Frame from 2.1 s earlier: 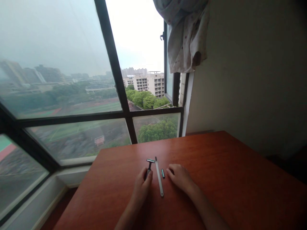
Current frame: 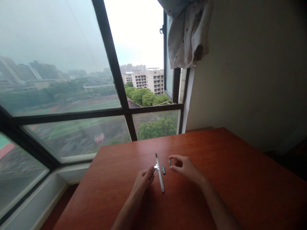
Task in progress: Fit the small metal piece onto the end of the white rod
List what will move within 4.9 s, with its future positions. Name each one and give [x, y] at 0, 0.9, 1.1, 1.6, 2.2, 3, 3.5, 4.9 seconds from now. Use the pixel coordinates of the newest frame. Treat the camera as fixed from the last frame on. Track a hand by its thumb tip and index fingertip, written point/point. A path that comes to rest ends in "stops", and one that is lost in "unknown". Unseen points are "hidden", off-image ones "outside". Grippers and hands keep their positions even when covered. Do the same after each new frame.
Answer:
black and silver razor handle: [152, 172] [152, 171] [151, 170] [152, 171] [147, 168] [148, 165] [150, 167] [151, 168]
white rod-like toothbrush: [160, 174] [160, 174] [160, 174] [158, 174] [162, 163] [169, 162] stops
small teal and metal razor cartridge: [170, 162] [200, 165] [202, 167] stops
left hand: [153, 166]/[149, 182] [151, 165]/[148, 181] [151, 165]/[149, 181] [153, 165]/[152, 180] [148, 164]/[151, 169] [148, 165]/[148, 159] [150, 165]/[152, 162] [153, 167]/[154, 161]
right hand: [171, 168]/[169, 160] [201, 167]/[195, 162] [177, 168]/[176, 168] [160, 181]/[158, 173] [163, 163]/[161, 169] [169, 162]/[169, 168] [168, 164]/[167, 166] [170, 164]/[167, 164]

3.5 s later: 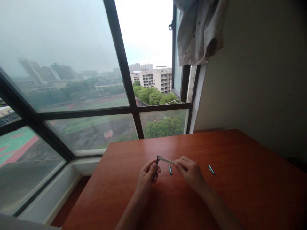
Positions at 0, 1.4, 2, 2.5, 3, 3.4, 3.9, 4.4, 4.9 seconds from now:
right hand: [175, 164]/[174, 166] [177, 164]/[174, 164] [178, 165]/[174, 164] [179, 162]/[176, 165] [179, 162]/[176, 165] [179, 162]/[176, 166] [177, 163]/[178, 171] [176, 164]/[174, 166] [178, 163]/[175, 163]

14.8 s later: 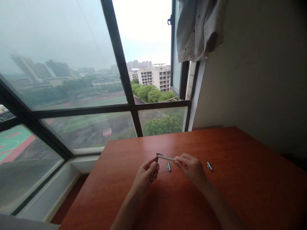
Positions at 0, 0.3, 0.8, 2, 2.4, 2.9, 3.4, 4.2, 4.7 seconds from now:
right hand: [176, 161]/[173, 161] [174, 163]/[173, 163] [176, 161]/[174, 161] [173, 161]/[171, 170] [172, 161]/[167, 166] [171, 161]/[166, 166] [172, 161]/[167, 168] [178, 161]/[175, 163] [176, 161]/[173, 163]

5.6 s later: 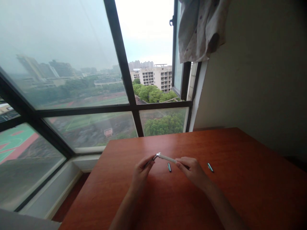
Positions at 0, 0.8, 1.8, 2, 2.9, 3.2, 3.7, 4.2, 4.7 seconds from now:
black and silver razor handle: [152, 160] [153, 160] [153, 160] [158, 166] [157, 167] [155, 165] [157, 167] [154, 162] [157, 162]
left hand: [155, 163]/[156, 156] [155, 163]/[156, 157] [154, 161]/[155, 155] [159, 163]/[161, 158] [160, 164]/[162, 159] [157, 163]/[159, 158] [159, 164]/[161, 159] [155, 161]/[156, 156] [158, 164]/[158, 157]
right hand: [177, 163]/[174, 165] [177, 162]/[175, 165] [177, 162]/[173, 163] [176, 162]/[174, 164] [177, 162]/[175, 162] [179, 161]/[177, 161] [178, 162]/[175, 162] [179, 158]/[177, 161] [173, 162]/[168, 167]

